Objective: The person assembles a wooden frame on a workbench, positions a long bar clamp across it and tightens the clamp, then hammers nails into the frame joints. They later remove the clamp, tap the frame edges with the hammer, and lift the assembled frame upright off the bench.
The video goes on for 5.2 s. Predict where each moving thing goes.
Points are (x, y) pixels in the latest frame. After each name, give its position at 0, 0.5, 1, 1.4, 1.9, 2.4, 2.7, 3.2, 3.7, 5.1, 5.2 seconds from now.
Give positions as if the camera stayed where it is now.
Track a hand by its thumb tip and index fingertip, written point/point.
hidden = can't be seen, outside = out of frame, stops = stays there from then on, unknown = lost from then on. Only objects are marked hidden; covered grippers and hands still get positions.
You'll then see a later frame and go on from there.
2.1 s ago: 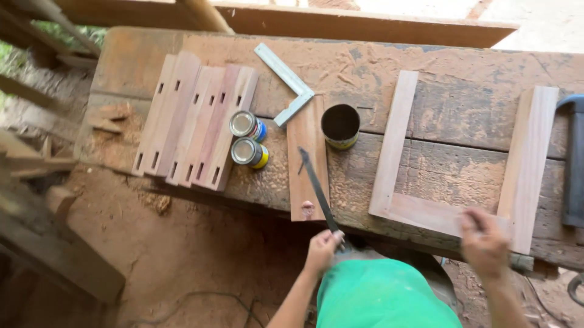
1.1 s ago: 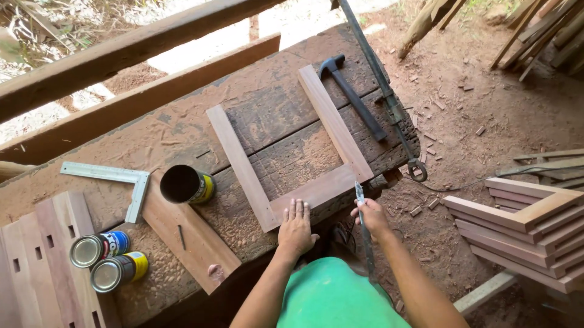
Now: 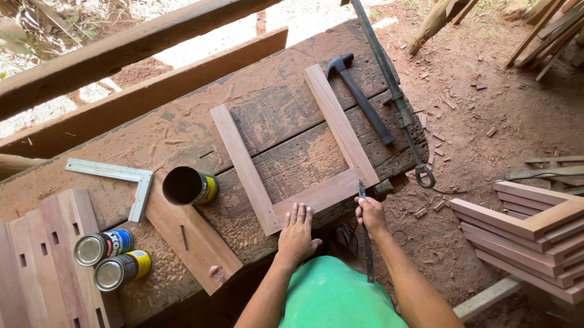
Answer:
flat metal knife blade: (366, 230) (355, 226) (358, 229) (353, 224) (388, 195) (412, 178) (414, 178) (411, 194) (328, 234) (324, 267) (327, 274)
left hand: (320, 242)/(308, 208) (310, 242)/(301, 207) (318, 243)/(306, 209) (318, 242)/(306, 209) (319, 242)/(307, 209) (323, 241)/(307, 210) (324, 239)/(305, 210) (314, 291)/(304, 283) (290, 313)/(279, 305) outside outside
right hand: (361, 199)/(355, 200) (350, 196)/(345, 199) (353, 201)/(349, 203) (354, 191)/(348, 196) (384, 172)/(376, 171) (381, 174)/(376, 172) (383, 176)/(376, 175) (380, 179)/(375, 173) (300, 221)/(293, 215) (313, 243)/(308, 233) (312, 244)/(307, 233)

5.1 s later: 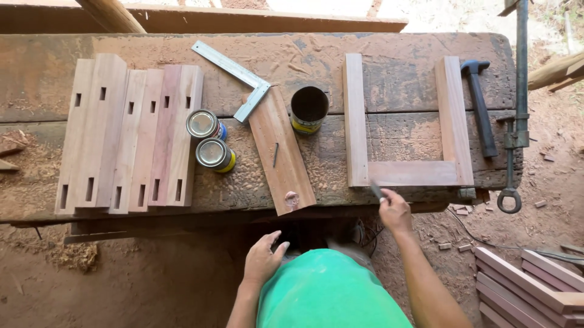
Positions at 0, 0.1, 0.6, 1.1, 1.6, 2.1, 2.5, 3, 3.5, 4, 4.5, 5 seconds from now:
flat metal knife blade: (400, 217) (401, 223) (400, 227) (324, 194) (259, 187) (254, 181) (249, 177) stops
claw hammer: (480, 107) (480, 107) (480, 107) (480, 107) (480, 107) (480, 107) (480, 107) (465, 104) (531, 126) (449, 199) (435, 183) (456, 186)
large steel nail: (276, 154) (276, 154) (276, 154) (276, 154) (276, 154) (276, 154) (260, 139) (336, 205) (335, 169) (345, 161) (349, 160) (354, 162)
left hand: (284, 244)/(278, 233) (285, 243)/(279, 231) (283, 244)/(277, 232) (323, 229)/(325, 217) (250, 199)/(248, 188) (262, 165)/(258, 163) (259, 145)/(255, 144) (326, 202)/(328, 200) (336, 169)/(334, 166) (347, 159)/(346, 157) (349, 160)/(348, 156) (353, 166)/(355, 158)
right hand: (385, 199)/(382, 189) (383, 199)/(382, 190) (384, 204)/(383, 194) (331, 190)/(326, 183) (376, 266)/(379, 263) (384, 281)/(386, 278) (457, 229)/(459, 224) (456, 142)/(469, 123) (488, 164)/(488, 166) (436, 225)/(434, 226) (425, 214)/(423, 208) (430, 209)/(426, 195)

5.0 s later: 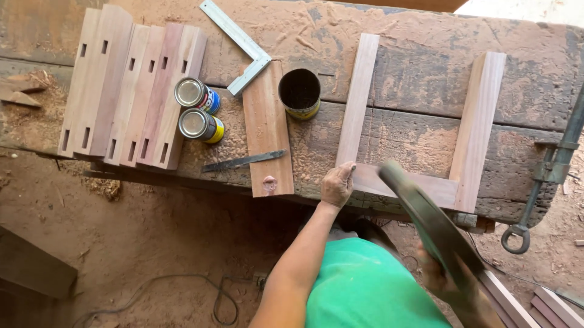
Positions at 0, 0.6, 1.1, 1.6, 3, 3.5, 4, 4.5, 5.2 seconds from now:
claw hammer: (438, 235) (414, 213) (413, 224) (461, 234) (415, 224) (414, 223) (403, 222) (392, 219) (414, 227)
large steel nail: (351, 168) (335, 162) (346, 166) (352, 170) (347, 180) (346, 179) (348, 183) (347, 183) (346, 178)
left hand: (350, 171)/(353, 164) (339, 162)/(340, 158) (346, 165)/(345, 160) (350, 169)/(351, 165) (345, 179)/(345, 174) (344, 179)/(345, 174) (349, 183)/(349, 179) (349, 183)/(350, 177) (345, 179)/(345, 174)
right hand: (414, 245)/(416, 227) (409, 229)/(414, 226) (408, 242)/(410, 244) (426, 247)/(430, 227) (411, 250)/(419, 236) (412, 249)/(419, 236) (408, 246)/(414, 230) (400, 238)/(406, 228) (413, 247)/(420, 249)

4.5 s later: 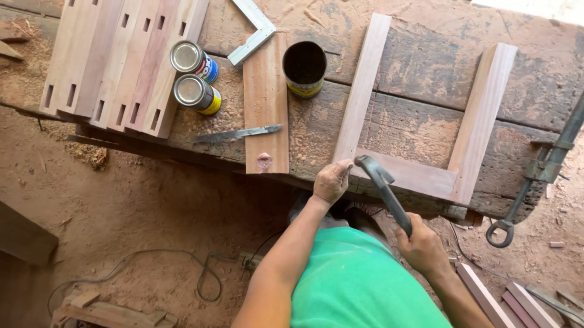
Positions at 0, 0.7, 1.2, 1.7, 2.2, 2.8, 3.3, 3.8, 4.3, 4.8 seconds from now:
claw hammer: (393, 205) (410, 218) (433, 265) (419, 244) (461, 271) (485, 246) (489, 247) (491, 248) outside (505, 232)
large steel nail: (350, 166) (345, 163) (349, 166) (334, 144) (448, 174) (470, 174) (472, 175) (473, 175) (477, 181) (472, 175)
left hand: (348, 168)/(351, 163) (345, 164)/(346, 159) (348, 169)/(350, 164) (340, 146)/(343, 145) (450, 175)/(452, 171) (474, 177)/(473, 172) (476, 176)/(473, 172) (477, 176)/(474, 172) (476, 183)/(480, 177) (472, 176)/(474, 171)
right hand: (396, 227)/(403, 217) (407, 237)/(413, 240) (405, 237)/(409, 227) (410, 261)/(416, 266) (445, 285)/(440, 293) (475, 257)/(480, 258) (480, 257)/(483, 260) (483, 258)/(485, 261) outside (499, 255)/(500, 253)

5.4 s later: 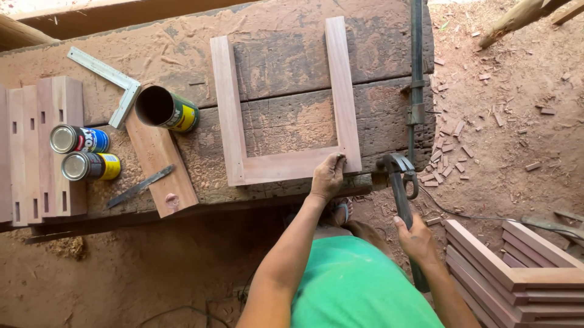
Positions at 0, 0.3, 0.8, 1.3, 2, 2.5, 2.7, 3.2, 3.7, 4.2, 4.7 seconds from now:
claw hammer: (403, 208) (402, 207) (401, 205) (391, 208) (439, 208) (426, 203) (471, 255) (402, 206) (409, 194) (409, 189) (407, 199)
large steel nail: (340, 159) (340, 159) (344, 162) (348, 165) (335, 158) (344, 163) (347, 163) (307, 152) (224, 194) (151, 184) (156, 157)
left hand: (342, 159)/(342, 155) (342, 160)/(341, 155) (344, 163)/(344, 158) (346, 168)/(348, 162) (339, 159)/(339, 154) (343, 165)/(344, 160) (344, 166)/(346, 160) (309, 151)/(313, 149) (222, 188)/(223, 184) (154, 186)/(155, 182) (158, 160)/(155, 157)
right hand: (397, 219)/(403, 221) (396, 219)/(402, 223) (397, 221)/(401, 223) (398, 236)/(406, 223) (416, 239)/(424, 235) (414, 243)/(416, 239) (427, 259)/(433, 239) (397, 225)/(403, 225) (401, 207)/(407, 217) (398, 204)/(400, 212) (393, 209)/(396, 221)

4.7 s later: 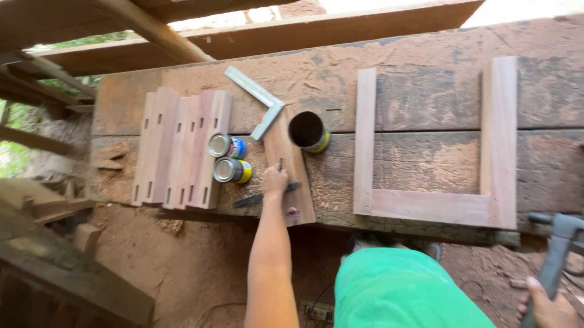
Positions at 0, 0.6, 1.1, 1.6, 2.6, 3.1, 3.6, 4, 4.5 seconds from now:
claw hammer: (550, 272) (544, 281) (536, 266) (557, 285) (437, 232) (436, 222) (547, 247) (504, 243) (516, 272)
U-shaped wooden frame: (429, 207) (429, 203) (473, 194) (442, 195) (453, 200) (454, 193) (451, 191) (451, 191) (451, 183)
left hand: (285, 169)/(281, 165) (521, 174)/(485, 154) (542, 149)/(509, 125) (393, 155)/(381, 155) (376, 174)/(371, 167) (377, 175)/(371, 164) (450, 183)/(444, 164) (447, 183)/(442, 165) (456, 205)/(455, 167)
right hand: (529, 278)/(528, 292) (527, 279)/(525, 291) (521, 272)/(517, 283) (542, 281)/(539, 292) (438, 238)/(439, 240) (437, 231)/(442, 239) (537, 253)/(523, 255) (501, 239)/(493, 250) (504, 279)/(499, 292)

